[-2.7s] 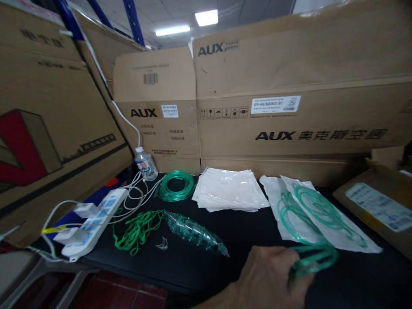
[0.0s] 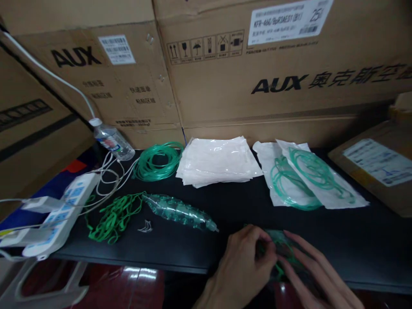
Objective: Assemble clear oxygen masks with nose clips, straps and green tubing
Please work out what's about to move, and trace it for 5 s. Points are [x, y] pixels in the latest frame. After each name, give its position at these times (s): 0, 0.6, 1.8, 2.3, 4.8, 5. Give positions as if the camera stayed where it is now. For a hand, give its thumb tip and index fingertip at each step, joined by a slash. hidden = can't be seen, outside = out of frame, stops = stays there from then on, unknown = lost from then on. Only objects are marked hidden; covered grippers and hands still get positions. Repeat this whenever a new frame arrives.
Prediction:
clear green oxygen mask: [279, 249] [275, 248] [285, 232] [285, 238] [282, 230] [264, 232]
green elastic strap: [277, 262] [275, 248] [268, 240] [263, 239] hidden hidden
left hand: [271, 248]/[275, 249] [270, 250]/[276, 257] [279, 245]/[279, 255] [266, 245]/[275, 249] [182, 230]/[185, 208] [197, 227]/[206, 210]
right hand: [289, 274]/[275, 255] [288, 262]/[273, 246] [286, 242]/[289, 225] [282, 249]/[295, 232] [283, 242]/[284, 222] [269, 243]/[264, 221]

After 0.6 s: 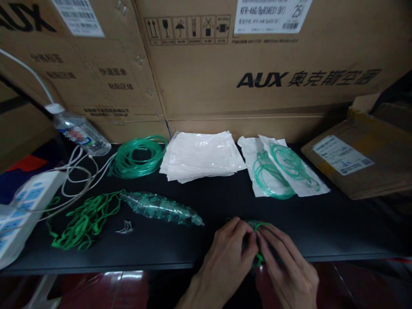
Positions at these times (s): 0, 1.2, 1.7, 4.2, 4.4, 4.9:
clear green oxygen mask: [256, 236] [265, 221] [265, 226] [262, 218] [246, 222] [237, 225]
green elastic strap: [256, 236] [250, 229] [246, 229] hidden hidden hidden
left hand: [252, 238]/[256, 244] [260, 233]/[259, 242] [248, 234]/[256, 237] [166, 228]/[169, 204] [183, 223]/[191, 205] [203, 233]/[209, 212]
right hand: [267, 247]/[254, 235] [266, 230]/[268, 214] [262, 236]/[274, 220] [263, 230]/[264, 211] [251, 232]/[247, 212] [245, 236]/[238, 211]

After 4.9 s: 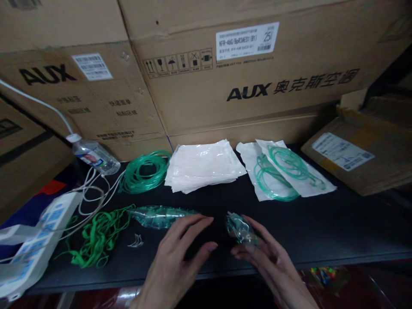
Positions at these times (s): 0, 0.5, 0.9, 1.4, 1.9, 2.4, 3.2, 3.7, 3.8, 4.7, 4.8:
clear green oxygen mask: [241, 231] [246, 251] [242, 248] [247, 245] [245, 238] [246, 240] [250, 246] [244, 242] [244, 242] [249, 248] [249, 247]
metal nose clip: hidden hidden [247, 241] [248, 243] [233, 239] [235, 238] [237, 245] [235, 241] [234, 239] [236, 240] [240, 238]
left hand: [208, 241]/[211, 220] [233, 246]/[245, 235] [228, 237]/[237, 232] [232, 235]/[226, 237] [229, 233]/[240, 245] [232, 239]/[239, 244] [224, 246]/[225, 241] [230, 242]/[236, 240] [232, 241]/[239, 241] [232, 249]/[236, 243] [227, 248]/[226, 245]
right hand: [249, 242]/[242, 217] [247, 260]/[241, 235] [245, 263]/[239, 235] [256, 247]/[248, 234] [244, 251]/[250, 221] [252, 250]/[249, 236] [244, 255]/[241, 237] [241, 248]/[232, 228] [241, 248]/[231, 231] [246, 249]/[239, 242] [248, 251]/[241, 242]

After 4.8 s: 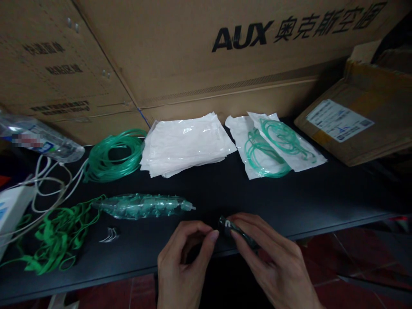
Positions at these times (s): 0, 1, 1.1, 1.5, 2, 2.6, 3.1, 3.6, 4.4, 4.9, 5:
clear green oxygen mask: [238, 233] [234, 235] [232, 234] [226, 231] [228, 230] [240, 233] [234, 243] [239, 252] [239, 247] [243, 211] [249, 215]
metal nose clip: [227, 224] [224, 226] [224, 226] [223, 227] [220, 225] [222, 226] [213, 229] [222, 253] [223, 246] [196, 241] [194, 243]
left hand: [213, 234]/[212, 232] [224, 234]/[225, 241] [222, 232]/[225, 240] [221, 231]/[225, 244] [219, 231]/[222, 241] [224, 231]/[225, 237] [213, 224]/[218, 237] [215, 245]/[223, 244] [222, 254]/[223, 231] [204, 253]/[193, 224] [202, 253]/[192, 227]
right hand: [237, 237]/[228, 229] [236, 237]/[223, 231] [234, 238]/[220, 232] [234, 241]/[218, 230] [228, 232]/[216, 224] [230, 226]/[222, 223] [230, 258]/[221, 235] [234, 257]/[227, 245] [233, 252]/[230, 240] [244, 218]/[239, 203] [251, 224]/[246, 207]

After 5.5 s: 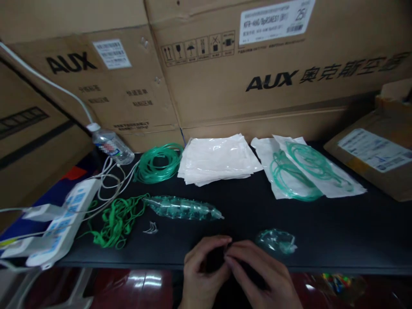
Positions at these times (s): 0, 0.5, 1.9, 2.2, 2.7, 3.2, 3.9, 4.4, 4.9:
clear green oxygen mask: [277, 242] [277, 242] [277, 242] [268, 238] [278, 243] [249, 244] [216, 214] [211, 211] [213, 210]
metal nose clip: [226, 251] hidden [148, 233] hidden hidden hidden hidden hidden hidden
left hand: [231, 258]/[228, 246] [171, 259]/[177, 260] [137, 242]/[145, 231] [151, 248]/[154, 239] [272, 251]/[272, 253] [239, 229]/[241, 246] [198, 215]/[209, 206] [195, 213]/[209, 205] [193, 213]/[208, 208]
right hand: [232, 261]/[224, 259] [191, 250]/[183, 261] [158, 242]/[153, 233] [267, 255]/[255, 237] [288, 252]/[284, 233] [257, 257]/[252, 230] [225, 218]/[221, 202] [219, 216]/[215, 198] [222, 211]/[224, 198]

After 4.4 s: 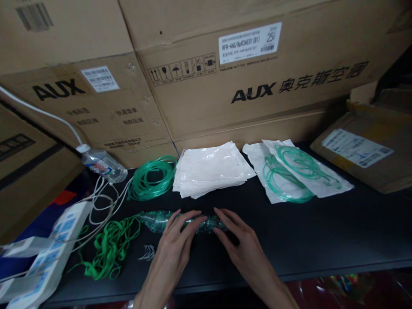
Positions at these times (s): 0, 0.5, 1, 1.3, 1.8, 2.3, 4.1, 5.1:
white pouch with mask and green tubing: [306, 169] [306, 169] [306, 169] [306, 169] [306, 169] [306, 169] [311, 157] [318, 185]
left hand: [193, 229]/[206, 218] [191, 229]/[206, 221] [192, 226]/[205, 220] [191, 227]/[206, 220] [204, 223]/[208, 217] [201, 225]/[209, 216] [287, 213]/[281, 200] [272, 162]/[284, 162]
right hand: [218, 229]/[212, 210] [220, 224]/[222, 209] [216, 224]/[216, 210] [214, 223]/[214, 213] [222, 231]/[215, 214] [221, 227]/[212, 213] [341, 184]/[333, 168] unknown

